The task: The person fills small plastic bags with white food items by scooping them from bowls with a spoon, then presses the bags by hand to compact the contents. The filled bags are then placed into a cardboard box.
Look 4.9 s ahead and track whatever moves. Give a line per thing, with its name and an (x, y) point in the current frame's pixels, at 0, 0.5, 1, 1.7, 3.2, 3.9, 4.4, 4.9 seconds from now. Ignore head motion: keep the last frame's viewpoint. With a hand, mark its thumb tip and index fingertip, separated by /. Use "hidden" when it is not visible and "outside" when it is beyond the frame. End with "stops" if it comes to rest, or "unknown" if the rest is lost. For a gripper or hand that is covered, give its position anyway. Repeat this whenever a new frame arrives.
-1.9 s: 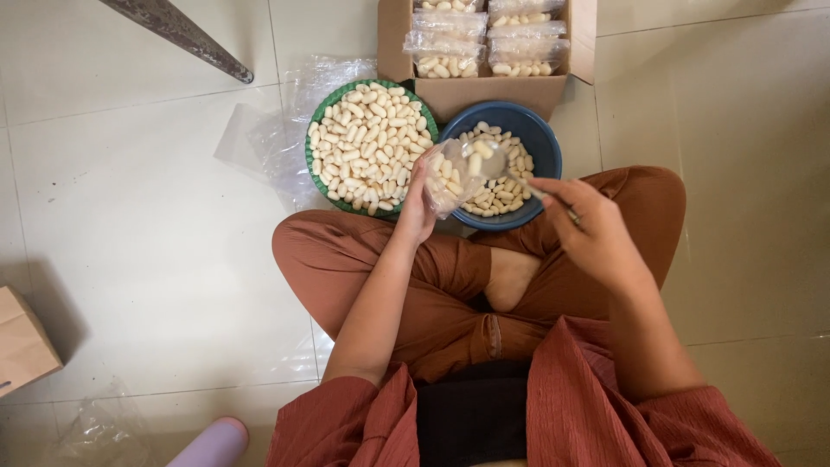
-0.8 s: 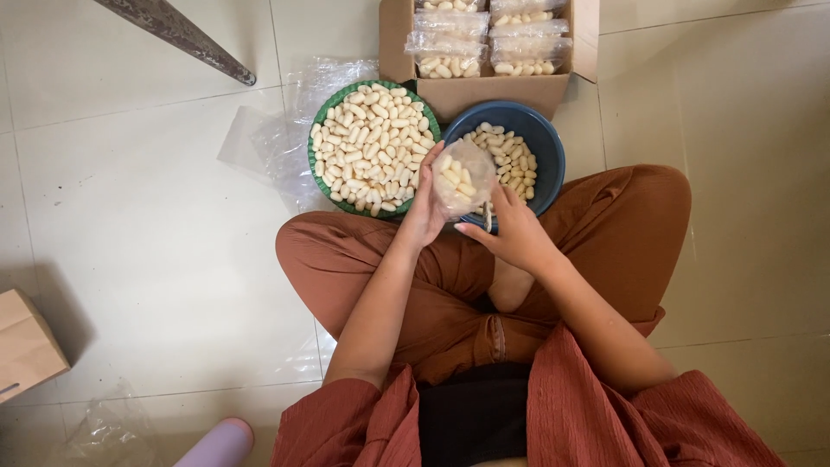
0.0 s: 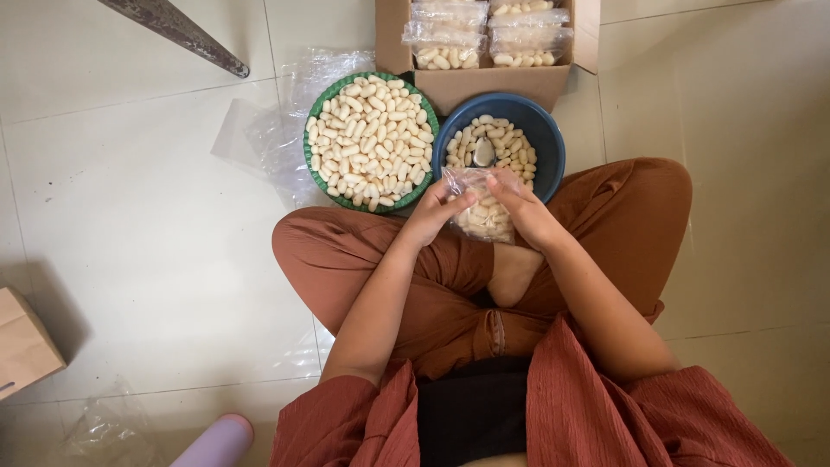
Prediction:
clear plastic bag of white snacks: (482, 206) (472, 201) (473, 203) (476, 199) (483, 188) (496, 184) (496, 186) (493, 177)
left hand: (480, 199)/(478, 183) (470, 184)/(469, 169) (468, 187)/(463, 167) (469, 184)/(465, 176) (481, 207)/(477, 197) (476, 203)/(478, 214) (476, 199)/(475, 212) (474, 196)/(473, 195)
right hand: (469, 176)/(472, 166) (479, 187)/(474, 187) (483, 181)/(477, 190) (490, 166)/(488, 179) (493, 202)/(500, 189) (499, 203)/(501, 194) (493, 204)/(495, 202) (491, 195)/(494, 191)

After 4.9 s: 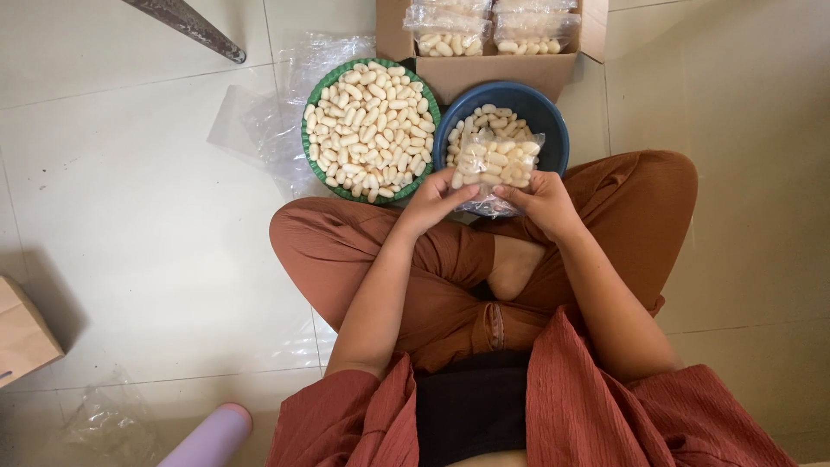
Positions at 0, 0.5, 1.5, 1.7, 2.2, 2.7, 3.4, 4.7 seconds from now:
clear plastic bag of white snacks: (495, 170) (490, 172) (481, 174) (481, 174) (476, 180) (450, 170) (446, 164) (466, 174)
metal spoon: (488, 144) (488, 144) (488, 144) (488, 144) (488, 144) (487, 165) (488, 164) (507, 175)
left hand: (476, 189)/(475, 188) (476, 181)/(458, 141) (477, 184)/(470, 202) (464, 175)/(457, 188) (492, 227)/(456, 137) (479, 200)/(417, 134) (476, 189)/(410, 131) (477, 198)/(441, 134)
right hand: (493, 189)/(496, 184) (493, 184)/(499, 165) (497, 181)/(517, 122) (509, 176)/(516, 118) (500, 186)/(497, 127) (489, 188)/(497, 163) (499, 180)/(493, 173) (533, 191)/(519, 178)

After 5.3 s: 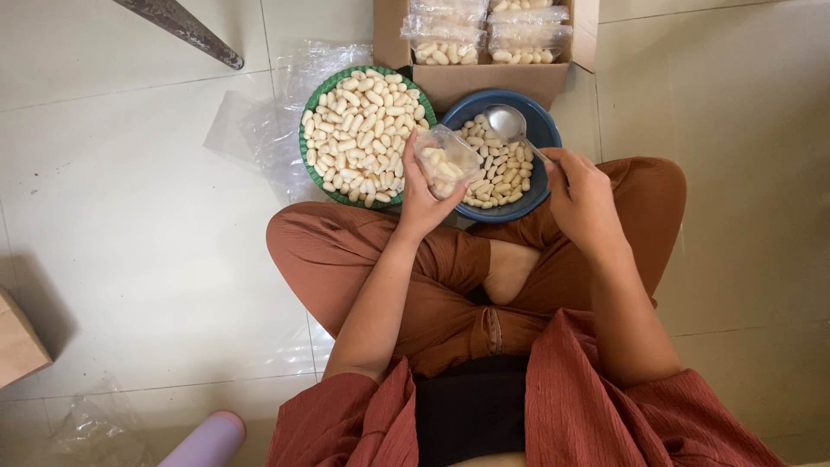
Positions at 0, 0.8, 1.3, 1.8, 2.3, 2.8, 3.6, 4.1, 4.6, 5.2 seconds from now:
clear plastic bag of white snacks: (445, 162) (467, 204) (463, 199) (462, 205) (467, 209) (464, 210) (477, 181) (490, 179) stops
metal spoon: (524, 140) (486, 154) stops
left hand: (469, 184)/(416, 128) (457, 179)/(465, 185) (459, 180)/(461, 176) (462, 184)/(457, 180) (471, 200)/(465, 186) (464, 192)/(459, 179) (469, 206)/(467, 197) (472, 204)/(473, 201) (473, 211)/(478, 216) (474, 202)/(471, 201)
right hand: (552, 164)/(540, 154) (481, 223)/(477, 163) (475, 188)/(479, 184) (469, 198)/(472, 184) (477, 196)/(481, 188) (474, 196)/(474, 188) (485, 204)/(514, 171) (494, 203)/(496, 206) (487, 213)/(487, 194) (484, 205)/(490, 197)

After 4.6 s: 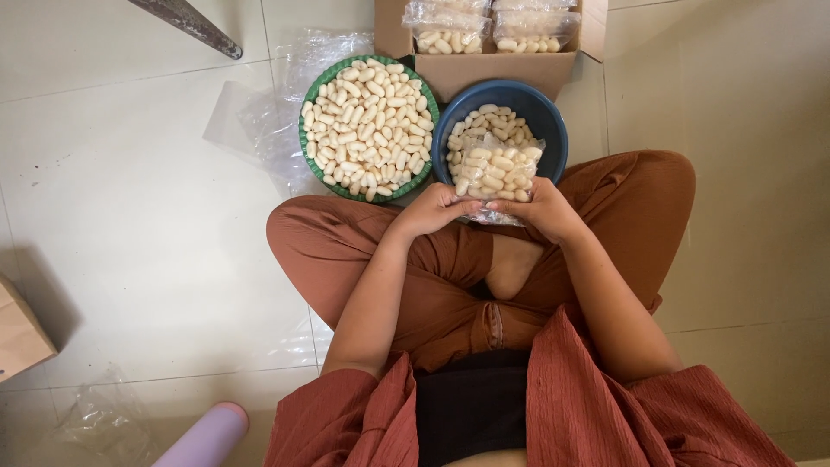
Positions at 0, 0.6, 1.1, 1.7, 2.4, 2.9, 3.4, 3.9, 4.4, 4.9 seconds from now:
clear plastic bag of white snacks: (497, 178) (498, 174) (497, 171) (475, 176) (471, 178) (459, 167) stops
left hand: (477, 206)/(482, 212) (478, 197)/(475, 196) (477, 192)/(481, 198) (476, 201)/(475, 178) (470, 200)/(468, 180) (472, 188)/(463, 171) (466, 186)/(460, 174) (463, 188)/(458, 178) stops
right hand: (491, 208)/(492, 189) (488, 200)/(495, 192) (491, 191)/(498, 192) (492, 199)/(495, 219) (493, 196)/(493, 199) (493, 179)/(504, 142) (479, 174)/(483, 173) (481, 182)/(494, 172) (482, 185)/(495, 184) (475, 186)/(495, 187)

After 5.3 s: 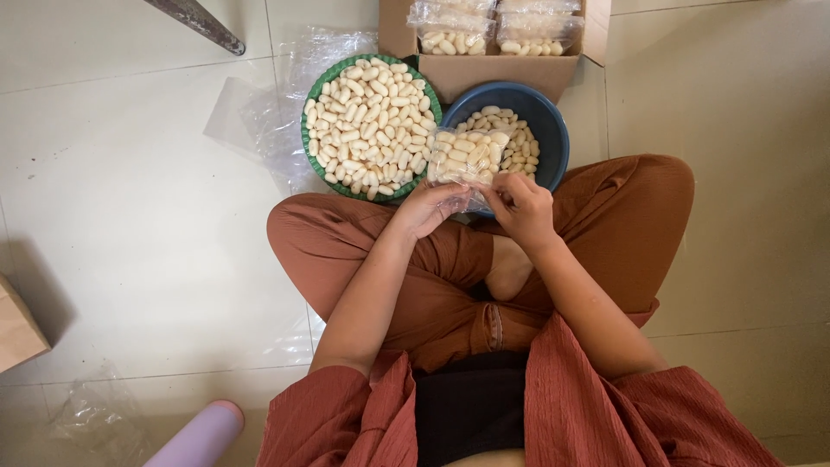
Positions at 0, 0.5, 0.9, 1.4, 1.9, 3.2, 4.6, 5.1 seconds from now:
clear plastic bag of white snacks: (467, 162) (472, 160) (478, 159) (478, 156) (478, 157) (489, 163) (490, 178) (525, 151)
left hand: (469, 186)/(465, 183) (472, 181)/(469, 178) (461, 193)/(470, 185) (472, 191)/(469, 195) (468, 190)/(467, 201) (467, 180)/(451, 159) (468, 196)/(479, 204) (467, 197)/(473, 204)
right hand: (479, 184)/(497, 188) (480, 185)/(485, 178) (444, 189)/(441, 181) (443, 182)/(449, 173) (433, 184)/(446, 188) (482, 182)/(482, 174) (489, 192)/(477, 187) (512, 162)/(518, 142)

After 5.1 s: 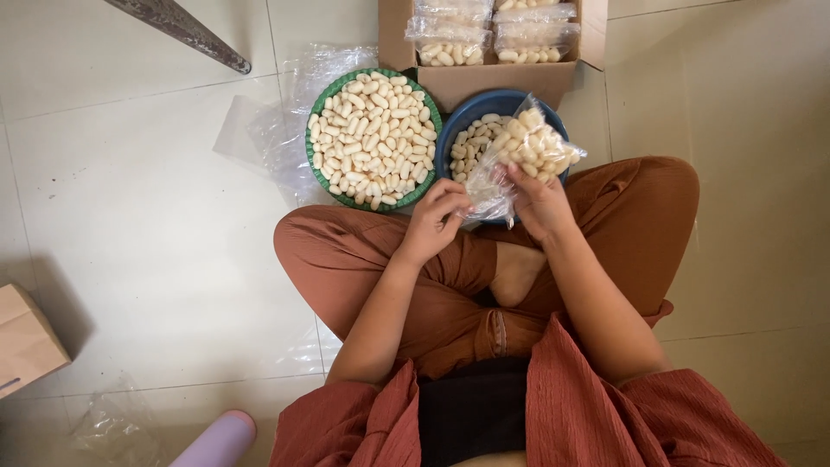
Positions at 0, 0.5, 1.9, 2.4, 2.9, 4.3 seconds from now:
clear plastic bag of white snacks: (521, 156) (536, 144) (536, 169) (515, 183) (507, 187) (523, 190)
left hand: (466, 203)/(471, 210) (459, 188)/(437, 152) (384, 216)/(389, 189) (461, 250)/(465, 254) (453, 258)/(467, 236) (428, 239)/(440, 238)
right hand: (510, 167)/(516, 147) (532, 148)/(541, 134) (532, 170)/(544, 162) (501, 187)/(509, 177) (502, 199)/(507, 183) (514, 193)/(519, 185)

